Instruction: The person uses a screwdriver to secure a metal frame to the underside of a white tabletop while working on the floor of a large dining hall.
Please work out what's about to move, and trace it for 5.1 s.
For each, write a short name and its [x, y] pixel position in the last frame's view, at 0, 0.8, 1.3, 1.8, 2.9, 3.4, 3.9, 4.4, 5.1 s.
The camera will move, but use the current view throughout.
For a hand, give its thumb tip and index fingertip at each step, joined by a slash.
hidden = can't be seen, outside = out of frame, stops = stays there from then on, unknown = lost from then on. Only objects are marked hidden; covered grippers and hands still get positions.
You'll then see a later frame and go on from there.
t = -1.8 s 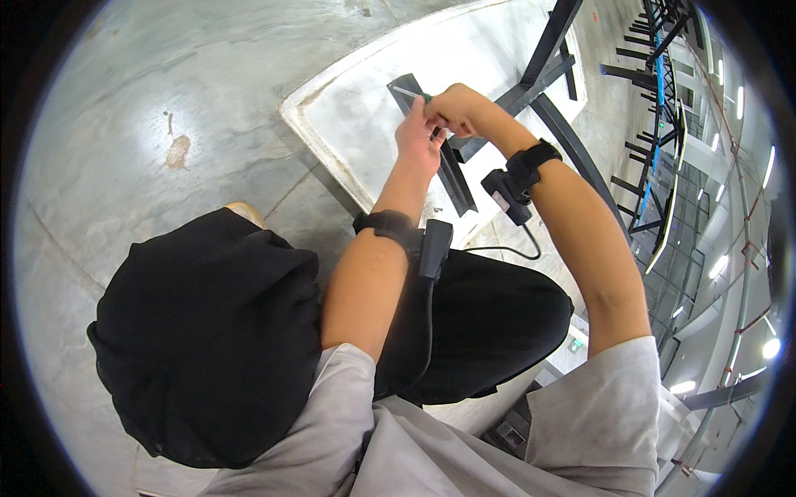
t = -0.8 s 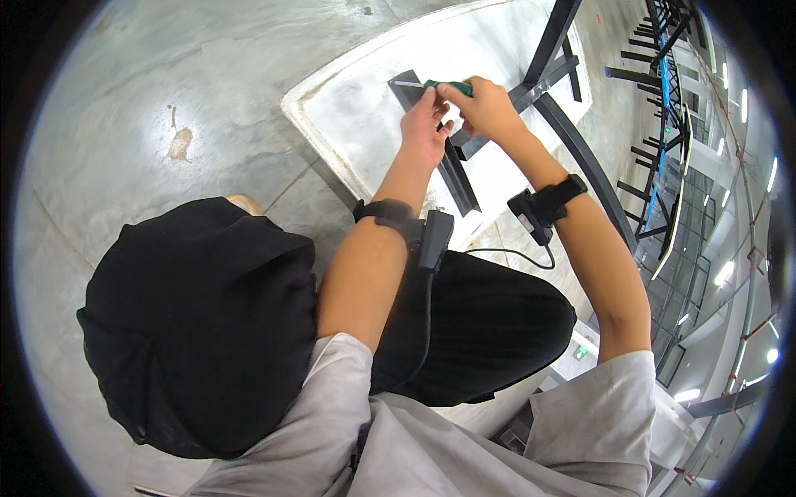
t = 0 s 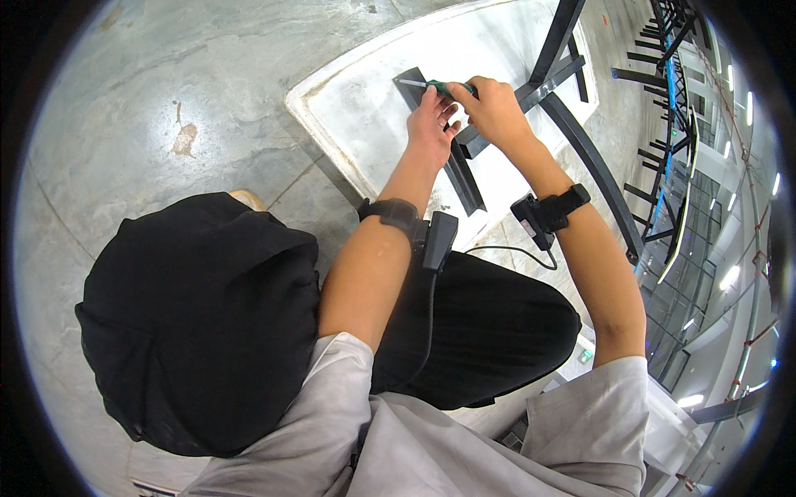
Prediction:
green-handled screwdriver: [438, 86] [440, 85] [442, 88] [442, 91] [420, 82] [428, 83] [437, 83] [447, 84] [438, 85]
left hand: [430, 89]/[448, 92] [435, 89]/[454, 90] [432, 83]/[450, 86] [430, 85]/[451, 89] [420, 88]/[441, 85] [411, 82]/[432, 84] [412, 84]/[433, 84] [435, 88]/[459, 92] [438, 89]/[463, 95]
right hand: [454, 99]/[465, 95] [455, 91]/[469, 102] [454, 93]/[455, 80] [446, 102]/[455, 86] [428, 102]/[438, 91] [421, 98]/[427, 87] [412, 104]/[422, 89] [466, 102]/[471, 89] [455, 89]/[473, 87]

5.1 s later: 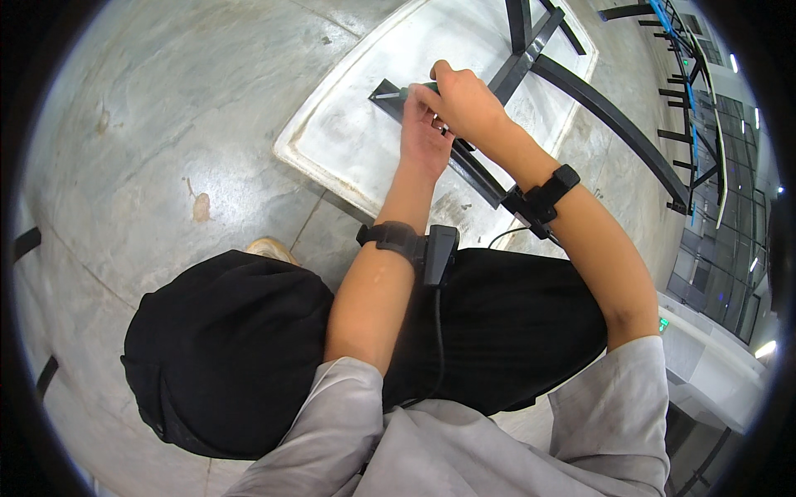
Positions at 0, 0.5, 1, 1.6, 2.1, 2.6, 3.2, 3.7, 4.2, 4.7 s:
green-handled screwdriver: [408, 92] [410, 93] [417, 89] [458, 155] [461, 157] [513, 154] [491, 174] [472, 200] [622, 436] hidden
left hand: [411, 95]/[437, 93] [418, 100]/[433, 99] [397, 114]/[413, 108] [370, 102]/[357, 90] [363, 94]/[360, 90] [444, 206]/[445, 201] [438, 189]/[433, 183] [355, 148]/[355, 147] [67, 390]/[84, 377] unknown
right hand: [421, 90]/[439, 81] [428, 91]/[439, 80] [442, 95]/[437, 77] [468, 155]/[470, 140] [478, 160]/[476, 151] [521, 153]/[526, 148] [497, 170]/[496, 163] [492, 196]/[485, 190] [614, 448]/[602, 459] outside

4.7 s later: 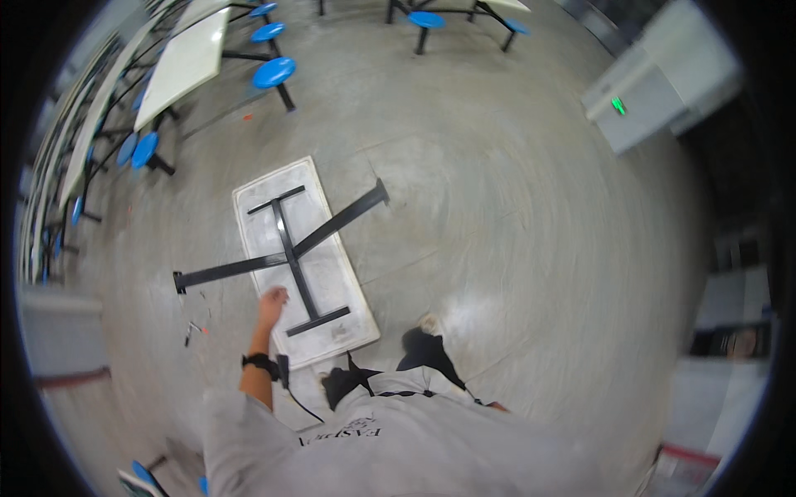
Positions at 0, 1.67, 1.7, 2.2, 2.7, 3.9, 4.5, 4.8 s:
green-handled screwdriver: hidden [378, 66] [379, 70] [327, 68] [229, 120] [249, 123] [244, 112] [244, 110]
left hand: [279, 300]/[283, 300] [463, 209]/[463, 212] [455, 205]/[455, 208] [340, 146]/[338, 152] [351, 105]/[352, 109] [373, 101]/[371, 105] [356, 138]/[357, 140] [332, 150]/[332, 155]
right hand: [479, 413]/[485, 413] [385, 58]/[384, 59] [386, 60]/[384, 61] [334, 62]/[336, 62] [234, 109]/[235, 108] [250, 114]/[249, 115] [242, 107]/[242, 108] [251, 104]/[252, 100]

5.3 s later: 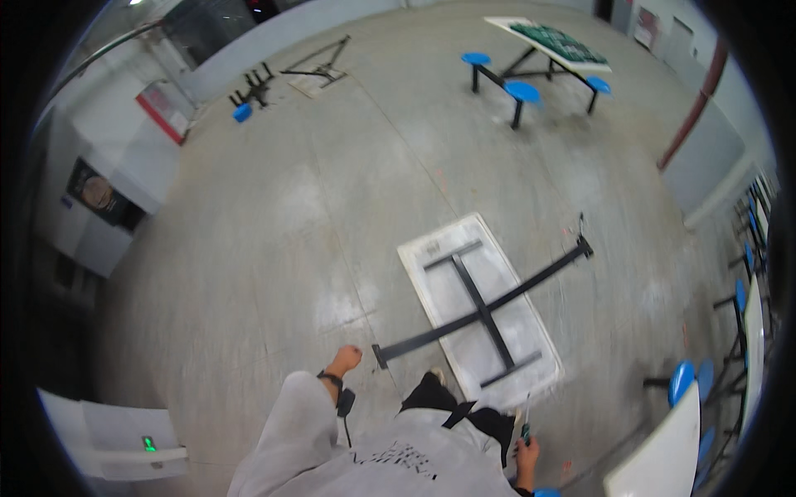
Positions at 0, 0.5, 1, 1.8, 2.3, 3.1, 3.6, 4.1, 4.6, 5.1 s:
green-handled screwdriver: [526, 429] outside [517, 425] [495, 375] [489, 380] stops
left hand: [362, 358]/[360, 361] [509, 397]/[510, 395] [492, 456]/[491, 457] [483, 383]/[487, 386] [485, 378]/[490, 379] stops
right hand: [519, 446]/[521, 445] outside [518, 431]/[521, 433] [500, 378]/[505, 376] [493, 383]/[497, 382] stops

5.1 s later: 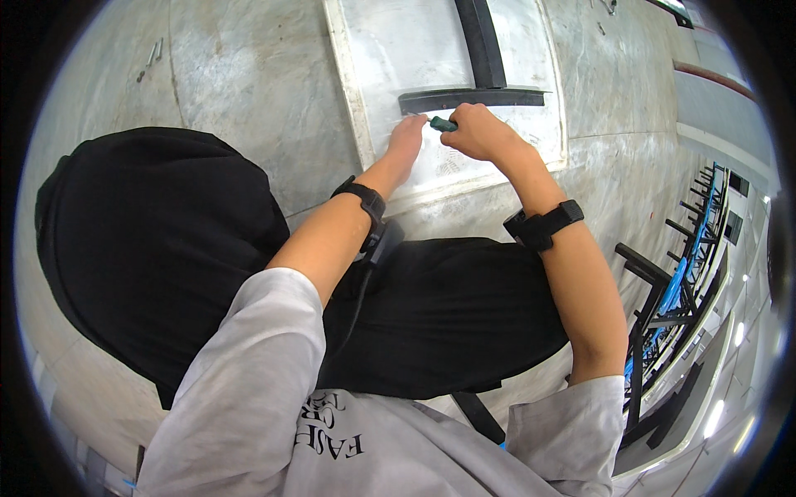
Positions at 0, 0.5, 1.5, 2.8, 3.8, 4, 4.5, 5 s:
green-handled screwdriver: [439, 123] [432, 118] [438, 119] [441, 115] [444, 110] stops
left hand: [422, 117]/[426, 125] [419, 119]/[427, 123] [421, 119]/[435, 123] [437, 109]/[446, 120] [435, 108]/[452, 121] [434, 107]/[456, 120] [428, 109]/[453, 119] [427, 102]/[448, 113]
right hand: [452, 139]/[462, 137] [441, 122]/[455, 134] [442, 123]/[456, 125] [446, 124]/[469, 132] [450, 106]/[473, 121] [462, 111]/[471, 101] [456, 100]/[471, 111] [438, 111]/[460, 102]

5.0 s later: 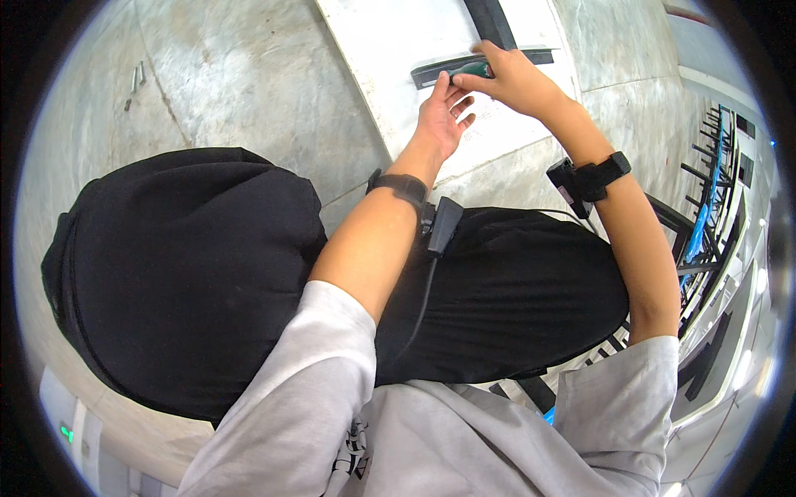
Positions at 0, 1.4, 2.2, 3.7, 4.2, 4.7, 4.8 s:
green-handled screwdriver: [461, 73] hidden hidden [468, 78] [465, 88] [470, 93] [481, 93]
left hand: [442, 73]/[464, 82] [413, 68]/[432, 72] [400, 65]/[422, 68] [452, 80]/[471, 89] [454, 92]/[476, 96] [429, 104]/[442, 106] [432, 106]/[437, 109]
right hand: [459, 82]/[478, 70] [436, 64]/[438, 64] [407, 66]/[415, 57] [472, 82]/[484, 67] [484, 94]/[489, 77] [490, 98]/[493, 78] [498, 96]/[506, 78]

